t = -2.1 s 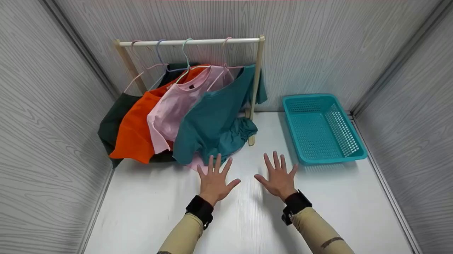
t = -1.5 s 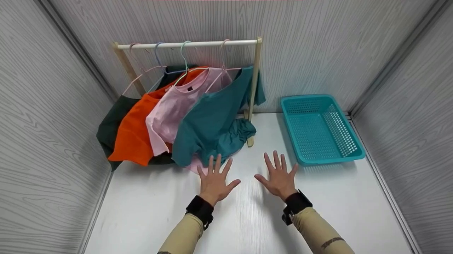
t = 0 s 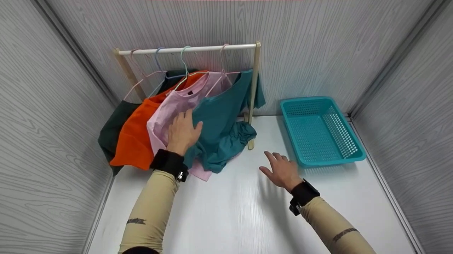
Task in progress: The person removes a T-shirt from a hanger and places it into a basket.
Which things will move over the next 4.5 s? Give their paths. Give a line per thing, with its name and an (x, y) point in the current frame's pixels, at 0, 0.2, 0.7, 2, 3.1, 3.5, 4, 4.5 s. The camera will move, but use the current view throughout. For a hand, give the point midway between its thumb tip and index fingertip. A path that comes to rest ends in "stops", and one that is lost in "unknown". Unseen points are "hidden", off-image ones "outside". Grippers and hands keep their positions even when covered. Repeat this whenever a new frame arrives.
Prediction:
teal T-shirt: (219, 123) (219, 123) (224, 124) (204, 125) (222, 155) (235, 155) (238, 157) (243, 157)
pink hanger: (223, 75) (223, 75) (225, 77) (199, 73) (234, 129) (243, 126) (245, 133) (235, 133)
left hand: (194, 113) (195, 114) (200, 116) (167, 108) (184, 143) (222, 130) (239, 132) (222, 134)
right hand: (260, 156) (259, 158) (257, 161) (257, 165) (268, 138) (277, 136) (285, 138) (302, 146)

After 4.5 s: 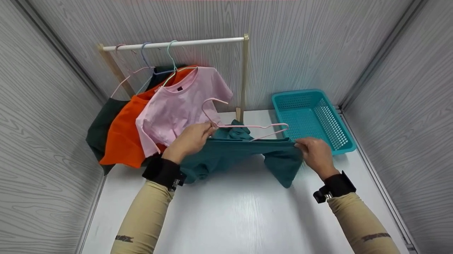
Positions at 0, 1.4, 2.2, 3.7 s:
teal T-shirt: (234, 152) (237, 160) (226, 177) (226, 177)
pink hanger: (225, 128) (249, 124) (219, 130) (231, 87)
left hand: (212, 129) (244, 123) (218, 125) (231, 72)
right hand: (292, 139) (224, 172) (252, 183) (279, 184)

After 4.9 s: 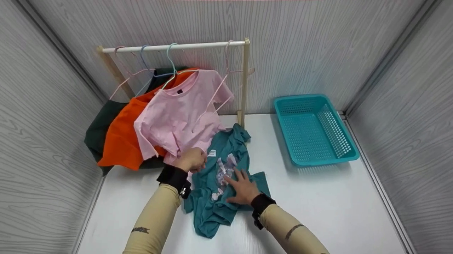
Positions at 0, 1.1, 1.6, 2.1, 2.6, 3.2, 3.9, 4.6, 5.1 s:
teal T-shirt: hidden (235, 178) (238, 184) (242, 176) (271, 152) (314, 129) (305, 141) (313, 142) (313, 142)

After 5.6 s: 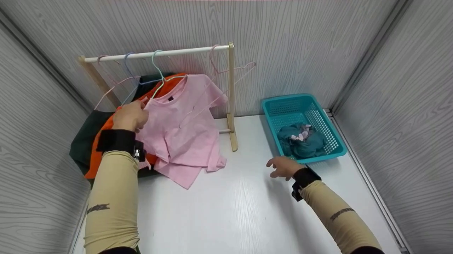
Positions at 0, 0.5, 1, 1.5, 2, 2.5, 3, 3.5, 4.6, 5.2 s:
pink T-shirt: (180, 128) (185, 129) (176, 123) (166, 143) (163, 161) (176, 165) (212, 165) (229, 167) (225, 173) (223, 175)
mint green hanger: (164, 80) (169, 81) (156, 71) (145, 103) (148, 135) (174, 147) (224, 136) (238, 136) (216, 148) (214, 148)
left hand: (144, 108) (154, 108) (137, 99) (122, 129) (119, 161) (140, 163) (189, 150) (211, 149) (210, 151) (207, 152)
right hand: (265, 168) (265, 170) (264, 171) (263, 171) (259, 171) (250, 158) (250, 141) (267, 136) (273, 144) (273, 149)

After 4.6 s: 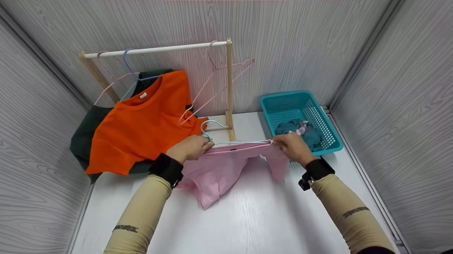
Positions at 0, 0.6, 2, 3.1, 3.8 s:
pink T-shirt: (223, 167) (222, 170) (219, 177) (227, 178) (227, 178)
mint green hanger: (214, 143) (213, 144) (228, 138) (206, 126) (204, 90)
left hand: (208, 146) (205, 146) (224, 141) (204, 128) (199, 93)
right hand: (270, 139) (270, 144) (237, 161) (254, 166) (263, 166)

